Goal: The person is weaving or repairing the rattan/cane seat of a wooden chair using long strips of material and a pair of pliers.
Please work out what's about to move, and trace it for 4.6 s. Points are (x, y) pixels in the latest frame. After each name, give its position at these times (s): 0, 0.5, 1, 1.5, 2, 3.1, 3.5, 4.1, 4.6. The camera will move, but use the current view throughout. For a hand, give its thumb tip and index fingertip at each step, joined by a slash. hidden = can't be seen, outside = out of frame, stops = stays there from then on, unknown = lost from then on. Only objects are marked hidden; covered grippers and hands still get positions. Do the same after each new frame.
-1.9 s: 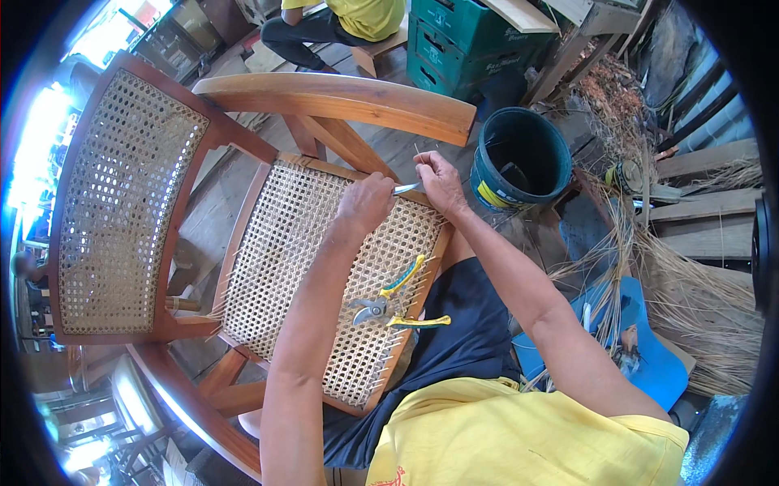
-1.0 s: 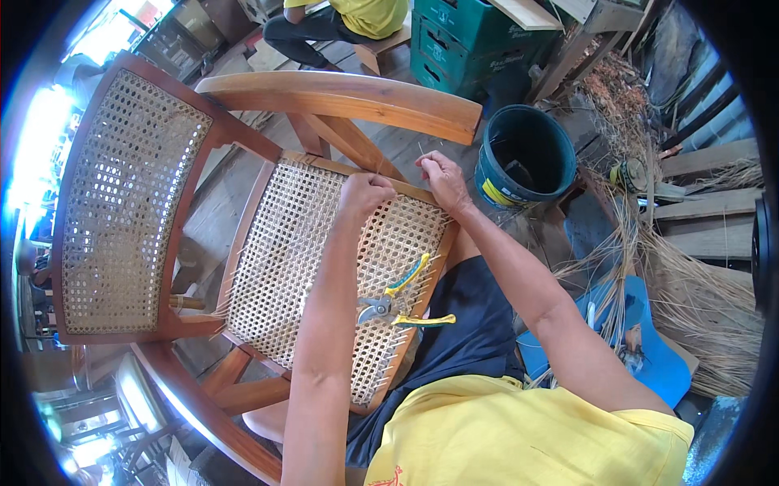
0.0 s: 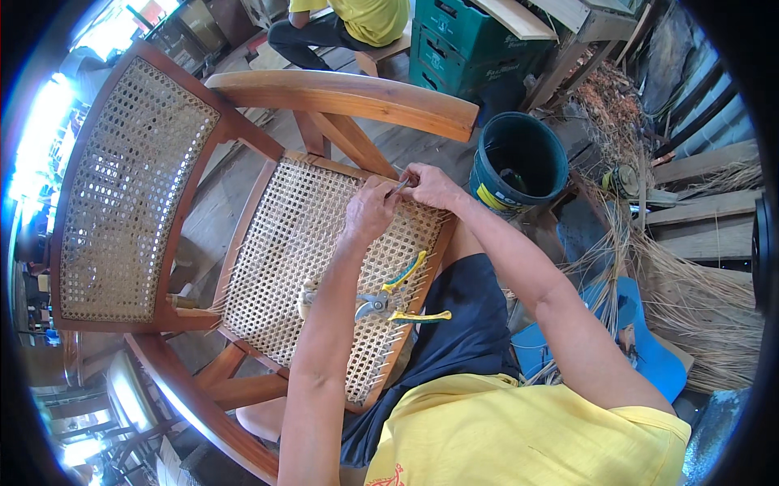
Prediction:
short thin rattan piece: (399, 171) (446, 163) (501, 155) hidden hidden hidden hidden hidden hidden
left hand: (395, 197)/(394, 190) (393, 194)/(395, 190) (382, 191)/(378, 189) (387, 190)/(383, 188) (385, 189)/(380, 186) (386, 196)/(390, 187) (382, 208)/(381, 197) (367, 187)/(375, 182) (366, 187)/(373, 182)
right hand: (399, 193)/(403, 184) (397, 196)/(401, 186) (501, 173)/(498, 180) (590, 334)/(591, 334) (572, 385)/(572, 383) (516, 303)/(517, 299) (647, 308)/(649, 312) (626, 356)/(624, 357) (579, 363)/(582, 359)

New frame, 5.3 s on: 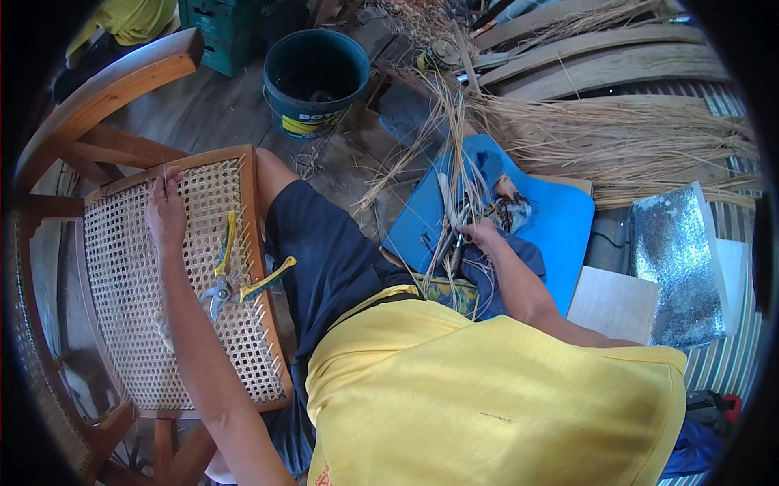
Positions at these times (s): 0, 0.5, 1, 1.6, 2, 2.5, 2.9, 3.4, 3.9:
black and yellow screwdriver: hidden (521, 222) (519, 184) (523, 215) (504, 229) (456, 239) (331, 121) (224, 143) (195, 148)
short thin rattan piece: hidden hidden hidden hidden hidden hidden (369, 91) (268, 107) (182, 136)
left hand: (166, 182)/(171, 172) (164, 184)/(171, 175) (165, 183)/(171, 174) (166, 185)/(173, 176) (168, 176)/(174, 172) (179, 189)/(181, 181) (179, 182)/(177, 185) (182, 180)/(178, 190) (188, 177)/(180, 188)
right hand: (456, 227)/(464, 226) (521, 219)/(524, 222) (528, 170)/(525, 176) (501, 210)/(527, 213) (491, 215)/(508, 239) (456, 256)/(473, 256) (356, 114)/(355, 117) (215, 145)/(224, 139) (182, 150)/(197, 140)

